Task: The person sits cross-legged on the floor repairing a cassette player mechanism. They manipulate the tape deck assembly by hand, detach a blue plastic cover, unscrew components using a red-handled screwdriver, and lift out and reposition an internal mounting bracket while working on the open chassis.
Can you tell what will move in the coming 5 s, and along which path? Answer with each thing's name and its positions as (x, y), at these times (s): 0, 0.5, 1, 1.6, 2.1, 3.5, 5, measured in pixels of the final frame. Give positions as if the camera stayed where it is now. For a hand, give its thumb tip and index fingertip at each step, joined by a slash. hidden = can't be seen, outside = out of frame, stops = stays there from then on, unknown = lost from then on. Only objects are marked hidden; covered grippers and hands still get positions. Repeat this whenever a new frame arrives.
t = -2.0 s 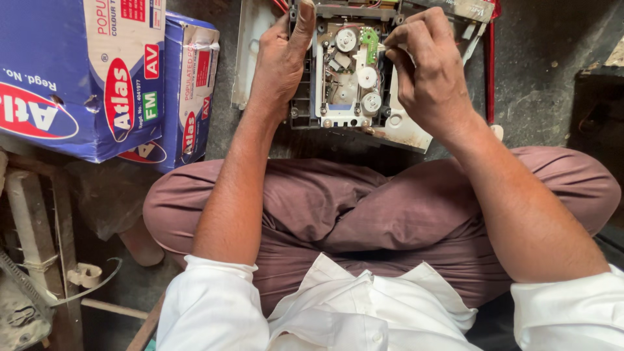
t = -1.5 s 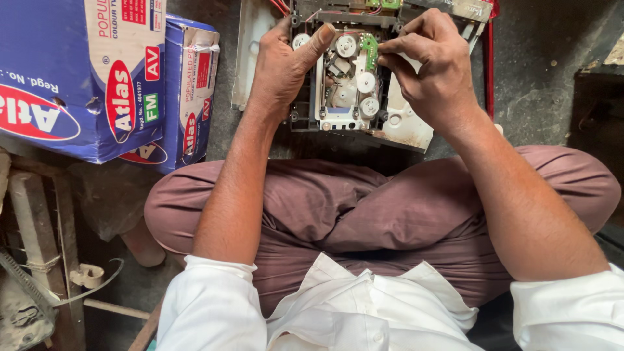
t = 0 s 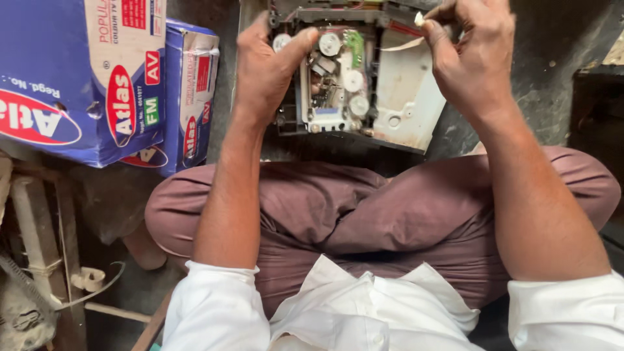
black drive mechanism with blue tray: (327, 62) (304, 62) (300, 61) (312, 64) (300, 67) (290, 75) (292, 71)
thin white cable with connector: (408, 44) (374, 53) hidden hidden hidden hidden hidden
thin white cable with connector: hidden hidden hidden (373, 24) (364, 30) (355, 49) (353, 39)
left hand: (310, 28)/(303, 17) (285, 27)/(282, 24) (283, 37)/(281, 33) (289, 35)/(293, 26) (277, 22)/(283, 29) (276, 33)/(275, 16) (274, 34)/(274, 25)
right hand: (435, 27)/(434, 23) (401, 35)/(407, 26) (354, 59)/(352, 31) (371, 37)/(370, 25) (362, 35)/(362, 32) (358, 35)/(355, 34) (351, 37)/(353, 37)

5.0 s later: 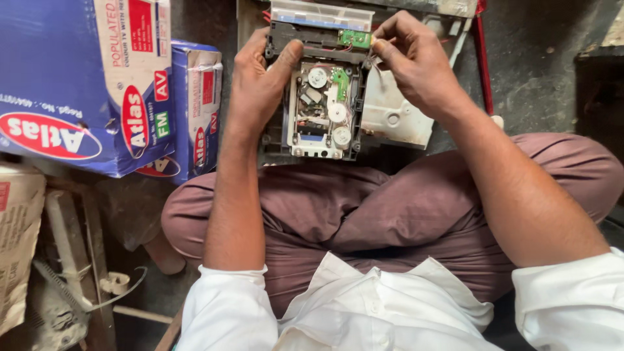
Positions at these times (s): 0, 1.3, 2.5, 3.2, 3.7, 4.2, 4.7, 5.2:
black drive mechanism with blue tray: (318, 80) (293, 88) (303, 76) (308, 62) (305, 67) (234, 81) (261, 96) (266, 91)
thin white cable with connector: (375, 44) (344, 78) (347, 67) (344, 73) (345, 76) (318, 102) (352, 70) (365, 73)
left hand: (300, 46)/(298, 37) (265, 20)/(261, 36) (267, 16)/(250, 37) (342, 82)/(313, 17) (333, 85)/(315, 18) (301, 50)/(259, 28) (311, 57)/(280, 32) (243, 55)/(249, 38)
right hand: (373, 42)/(376, 41) (341, 78)/(346, 85) (346, 58)/(351, 71) (343, 71)/(345, 85) (347, 72)/(350, 86) (344, 94)/(349, 101) (361, 52)/(369, 36) (393, 62)/(383, 40)

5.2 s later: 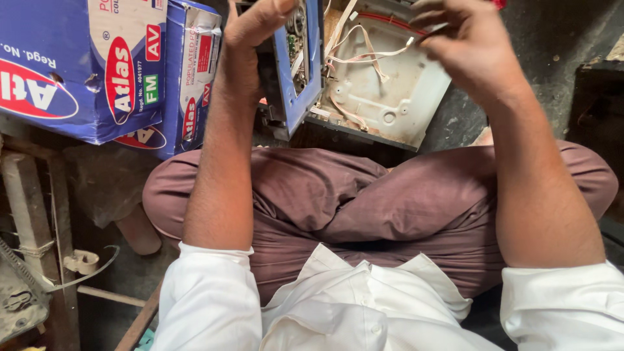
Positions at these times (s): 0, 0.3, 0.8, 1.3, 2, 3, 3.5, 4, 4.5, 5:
black drive mechanism with blue tray: (295, 59) (311, 55) (340, 48) (352, 31) (368, 85) (374, 9) (366, 9) stops
left hand: (279, 12)/outside (265, 3)/(280, 7) outside outside (342, 6)/(377, 29) outside outside outside outside outside/(311, 2)
right hand: (426, 44)/(418, 20) (421, 15)/(426, 4) (389, 32)/(388, 11) (405, 14)/outside (429, 10)/(428, 12) outside outside outside stops

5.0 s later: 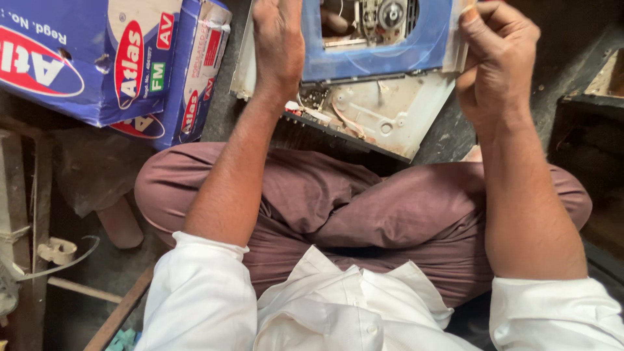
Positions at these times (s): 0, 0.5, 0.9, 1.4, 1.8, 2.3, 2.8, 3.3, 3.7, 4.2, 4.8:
black drive mechanism with blue tray: (378, 23) (383, 16) (383, 8) (389, 16) (401, 2) (340, 45) (340, 45) (341, 33) (353, 35) (351, 46) (354, 48)
left hand: outside/(328, 9) outside outside outside/(318, 10) outside outside outside outside outside outside outside
right hand: (469, 7)/(462, 14) (472, 9)/(467, 13) (466, 10)/(468, 11) (459, 13)/(466, 12) (436, 53)/(455, 34) (359, 127)/(337, 114) (349, 122)/(337, 114) (348, 134)/(337, 109) (396, 57)/(436, 25) (404, 41)/(406, 41) (404, 41)/(408, 42)

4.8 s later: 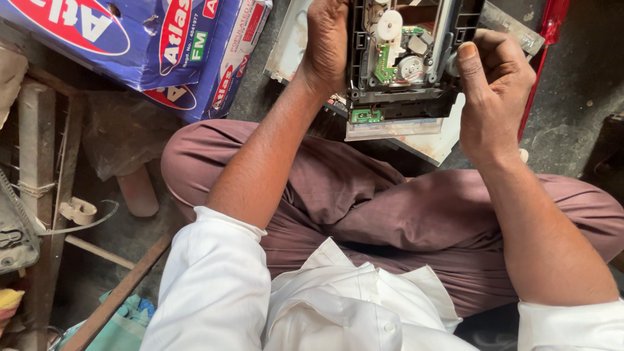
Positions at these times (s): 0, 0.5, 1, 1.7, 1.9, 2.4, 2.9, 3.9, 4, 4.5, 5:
black drive mechanism with blue tray: (408, 49) (410, 50) (417, 49) (422, 40) (420, 43) (412, 55) (410, 62) (399, 54) (397, 55) (396, 51) (401, 44)
long red screwdriver: (544, 49) (544, 49) (544, 49) (544, 49) (544, 49) (544, 49) (544, 49) (522, 50) (529, 49) (585, 26) outside
left hand: outside outside outside/(403, 8) outside outside outside/(385, 8) (374, 2)/(369, 27) outside/(349, 5) outside/(348, 0) outside (371, 22)/outside
right hand: (462, 46)/(463, 47) (462, 49)/(463, 46) (465, 50)/(475, 39) (466, 47)/(469, 35) (470, 41)/(471, 21) (451, 49)/(457, 28) unknown

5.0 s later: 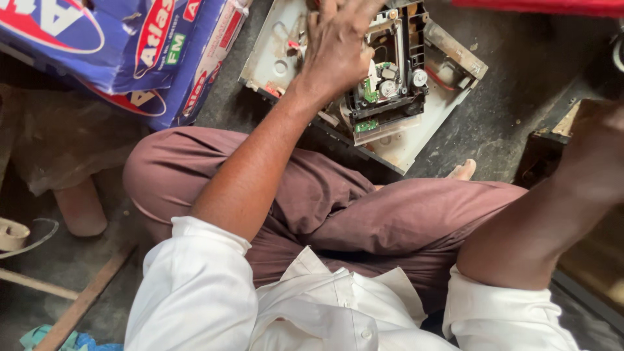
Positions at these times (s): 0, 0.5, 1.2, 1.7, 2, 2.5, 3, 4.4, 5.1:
black drive mechanism with blue tray: (385, 70) (392, 69) (390, 69) (385, 70) (388, 76) (393, 83) (397, 84) stops
long red screwdriver: hidden hidden hidden hidden (428, 21) hidden hidden (470, 39) (527, 34)
left hand: (359, 47)/outside (370, 61)/outside (371, 57)/outside (369, 53)/outside (365, 64)/(355, 33) (376, 77)/(358, 46) (377, 76)/(363, 43) (405, 43)/(400, 17) (394, 47)/(396, 33)
right hand: (619, 88)/(622, 48) outside/(597, 29) outside/(593, 24) (608, 30)/(611, 4) (617, 32)/(613, 13) (573, 53)/(563, 34) (568, 57)/(559, 40) (451, 27)/(450, 26) (473, 29)/(480, 32)

